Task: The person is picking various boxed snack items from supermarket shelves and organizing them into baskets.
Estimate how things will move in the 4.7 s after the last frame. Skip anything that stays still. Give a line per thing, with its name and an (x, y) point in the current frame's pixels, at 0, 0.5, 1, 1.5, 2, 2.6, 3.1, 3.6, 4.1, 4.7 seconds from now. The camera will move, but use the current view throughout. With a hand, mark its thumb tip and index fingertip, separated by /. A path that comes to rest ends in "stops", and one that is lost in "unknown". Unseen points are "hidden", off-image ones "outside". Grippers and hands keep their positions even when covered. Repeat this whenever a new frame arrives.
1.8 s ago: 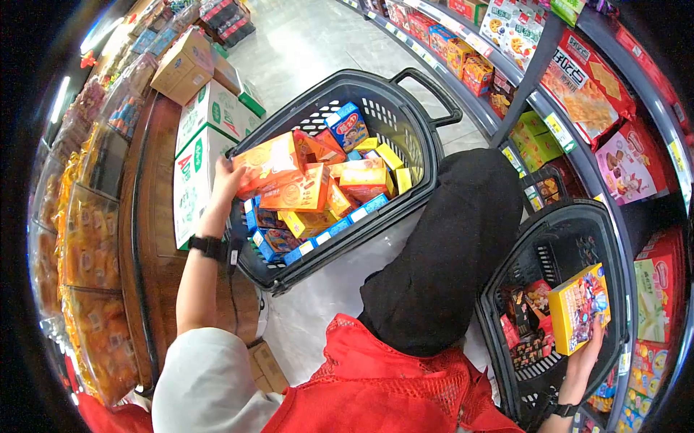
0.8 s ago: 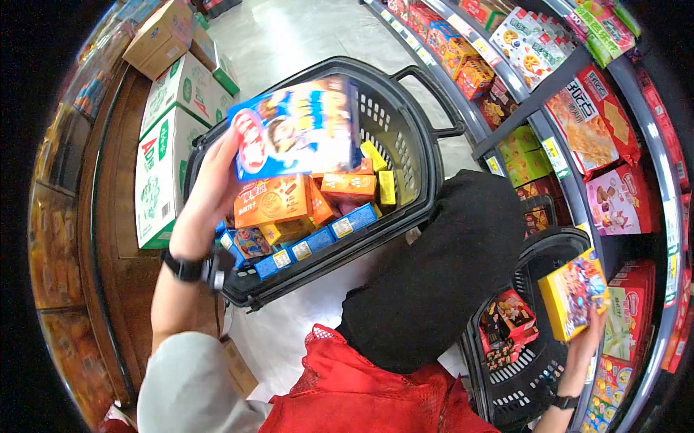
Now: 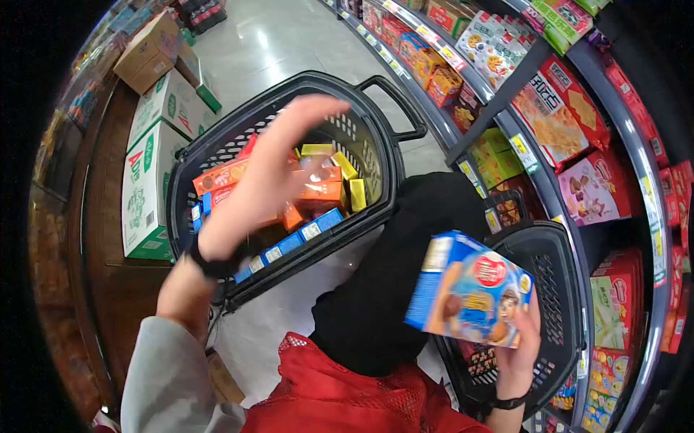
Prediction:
blue mushroom chocolate biscuit box: (472, 290) (515, 308) (521, 288) (536, 288) (595, 308) (573, 309) (577, 341) (558, 356) (503, 375) (543, 324)
pink and blue Berry biscuit box: hidden hidden (316, 170) (308, 111) (547, 294) (551, 361) (545, 358) (528, 384) (471, 366) (571, 287)
left hand: (345, 194)/(364, 173) (313, 169)/(311, 161) (329, 169)/(331, 147) (239, 173)/(227, 77) (274, 186)/(402, 199) (417, 287)/(479, 324) (448, 295)/(490, 329) (468, 313)/(494, 346) (470, 325)/(461, 384) (536, 366)/(538, 294)
right hand: (507, 308)/(509, 266) (547, 311)/(536, 297) (557, 292)/(545, 283) (568, 314)/(561, 299) (603, 345)/(602, 326) (575, 353)/(582, 325) (567, 396)/(577, 411) (543, 382)/(561, 390) (555, 358)/(545, 331) (555, 367)/(559, 335)

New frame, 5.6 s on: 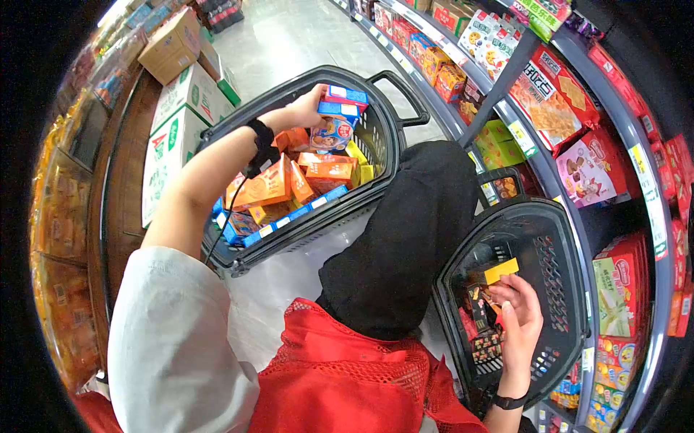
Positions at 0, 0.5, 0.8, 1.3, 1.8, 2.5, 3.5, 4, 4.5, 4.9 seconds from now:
blue mushroom chocolate biscuit box: (338, 111) (338, 140) stops
pink and blue Berry biscuit box: (346, 97) (345, 113) stops
orange Nestle wafer box: (257, 164) (257, 164) (257, 164) (257, 164) (296, 148) (289, 168) stops
orange Nestle wafer box: (260, 184) (260, 196) (271, 195) (323, 132) stops
yellow and red Nestle biscuit box: (273, 211) (273, 211) (273, 211) (273, 211) (256, 197) (237, 148) (401, 218) (493, 292) (551, 298) (489, 338)
yellow and red Nestle biscuit box: hidden hidden hidden hidden (285, 184) (269, 191) stops
left hand: (326, 125)/(330, 90) (252, 218)/(267, 159) (256, 216)/(277, 165) (258, 186)/(249, 187) (270, 168)/(282, 164) (230, 147)/(224, 150) (353, 259)/(371, 280) (382, 309)/(420, 290) (460, 345)/(513, 312) (290, 165)/(274, 161)
right hand: (502, 304)/(512, 276) (496, 285)/(500, 259) (479, 293)/(481, 262) (493, 298)/(497, 272) (487, 288)/(488, 261) (507, 297)/(509, 273) (491, 315)/(483, 273) (522, 285)/(522, 262) (494, 326)/(521, 286) (556, 304)/(560, 293)

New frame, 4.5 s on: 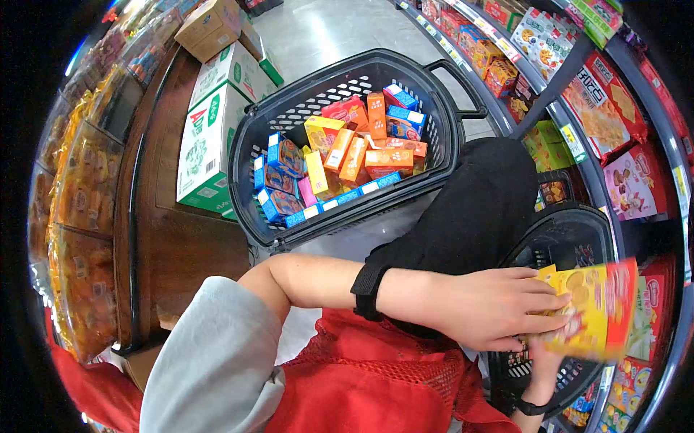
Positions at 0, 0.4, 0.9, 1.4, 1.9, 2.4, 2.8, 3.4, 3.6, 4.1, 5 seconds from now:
yellow and red Nestle biscuit box: (586, 310) (521, 342) stops
yellow and red Nestle biscuit box: (317, 172) (317, 172) (298, 156) (383, 159) (485, 342) (535, 318) (558, 290) (624, 373) (626, 395) (586, 333) (578, 334)
yellow and red Nestle biscuit box: (323, 132) (323, 132) (323, 132) (323, 132) (323, 132) (326, 135) (311, 99) hidden (629, 345) (532, 382) (536, 384)
left hand: (509, 349)/(565, 320) (342, 146)/(324, 141) (273, 153)/(278, 135) (313, 146)/(343, 109) (435, 304)/(471, 274) (320, 140)/(333, 121) (284, 115)/(292, 102) unknown
right hand: (537, 332)/(567, 294) (590, 317)/(595, 306) (583, 308)/(587, 299) (579, 308)/(584, 296) (528, 336)/(533, 305) (590, 320)/(575, 299) (550, 347)/(558, 342) (616, 404)/(620, 411) (620, 396)/(639, 398) (597, 355)/(589, 342) (594, 355)/(582, 345)

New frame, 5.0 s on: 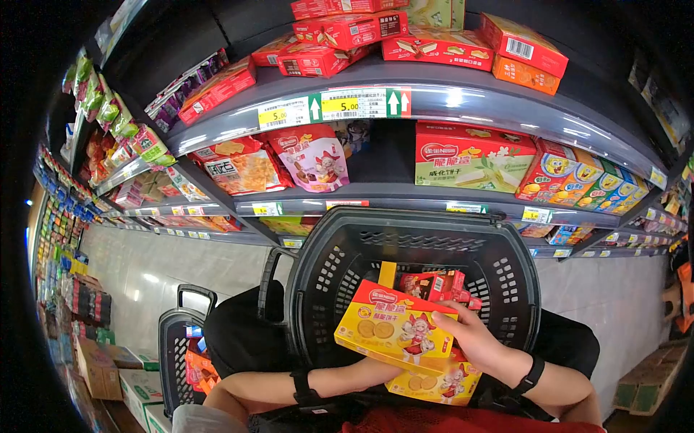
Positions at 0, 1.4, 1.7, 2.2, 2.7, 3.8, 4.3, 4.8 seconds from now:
yellow and red Nestle biscuit box: (396, 327) (469, 318) (487, 319) (479, 305) stops
yellow and red Nestle biscuit box: (436, 380) (402, 332) (398, 343) (401, 348) (398, 351) (393, 352) (413, 348) (399, 337)
left hand: (423, 361)/(425, 336) (392, 343)/(404, 318) (381, 348)/(395, 332) (379, 349)/(393, 338) (375, 348)/(391, 339) (376, 347)/(386, 338) (390, 349)/(407, 333) (367, 275)/(381, 275)
right hand: (435, 311)/(428, 309) (446, 340)/(432, 323) (455, 357)/(443, 347) (449, 357)/(441, 348) (449, 358)/(441, 349) (446, 357)/(439, 349) (443, 359)/(438, 346) (426, 339)/(426, 336)

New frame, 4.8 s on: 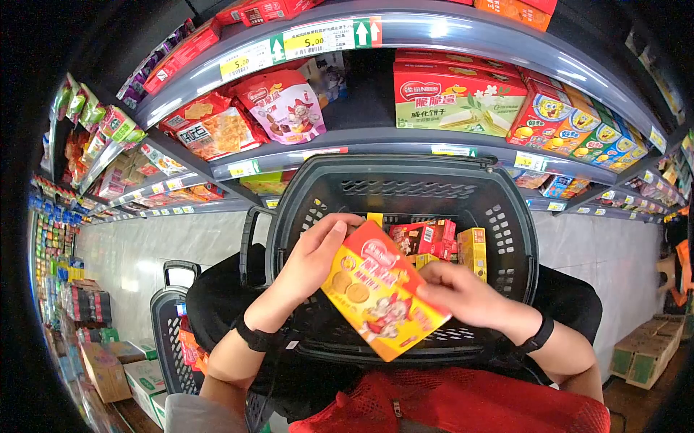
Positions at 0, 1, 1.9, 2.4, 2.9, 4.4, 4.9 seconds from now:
yellow and red Nestle biscuit box: (384, 290) (397, 236) (411, 215) (412, 215) (411, 232) stops
left hand: (344, 222)/(361, 221) (356, 246)/(361, 215) (348, 235)/(362, 246) (359, 247)/(369, 250) (366, 264)/(367, 236) (374, 234)/(375, 226) (370, 235)/(372, 222)
right hand: (416, 292)/(417, 289) (445, 237)/(433, 226) (464, 225)/(450, 217) (460, 231)/(463, 202) (459, 237)/(462, 217) (657, 360)/(664, 326) (650, 318)/(625, 248)

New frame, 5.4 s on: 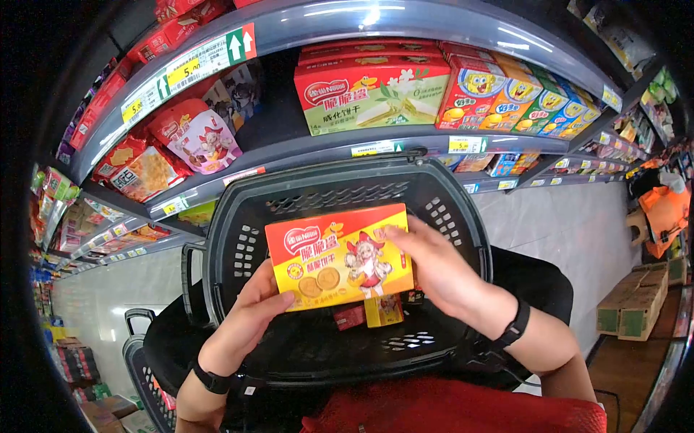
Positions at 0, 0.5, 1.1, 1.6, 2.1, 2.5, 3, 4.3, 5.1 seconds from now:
yellow and red Nestle biscuit box: (340, 257) (342, 272) (353, 270) (358, 265) (370, 271) (363, 267) (384, 215) (317, 276) (317, 276)
black plastic shopping basket: (150, 381) (150, 381) (150, 381) (150, 381) (150, 381) (150, 381) (150, 381) (172, 407) (180, 398)
left hand: (293, 294)/(296, 254) (276, 277)/(291, 258) (285, 282)/(289, 256) (293, 288)/(290, 262) (312, 309)/(293, 281) (299, 287)/(283, 260) (279, 279)/(277, 254) outside/(210, 430) (186, 401)/(171, 398)
right hand: (389, 227)/(374, 221) (372, 249)/(349, 260) (374, 253)/(355, 262) (378, 252)/(361, 259) (387, 246)/(381, 243) (373, 251)/(371, 251) (379, 217)/(366, 224) (369, 294)/(362, 286) (378, 299)/(369, 287)

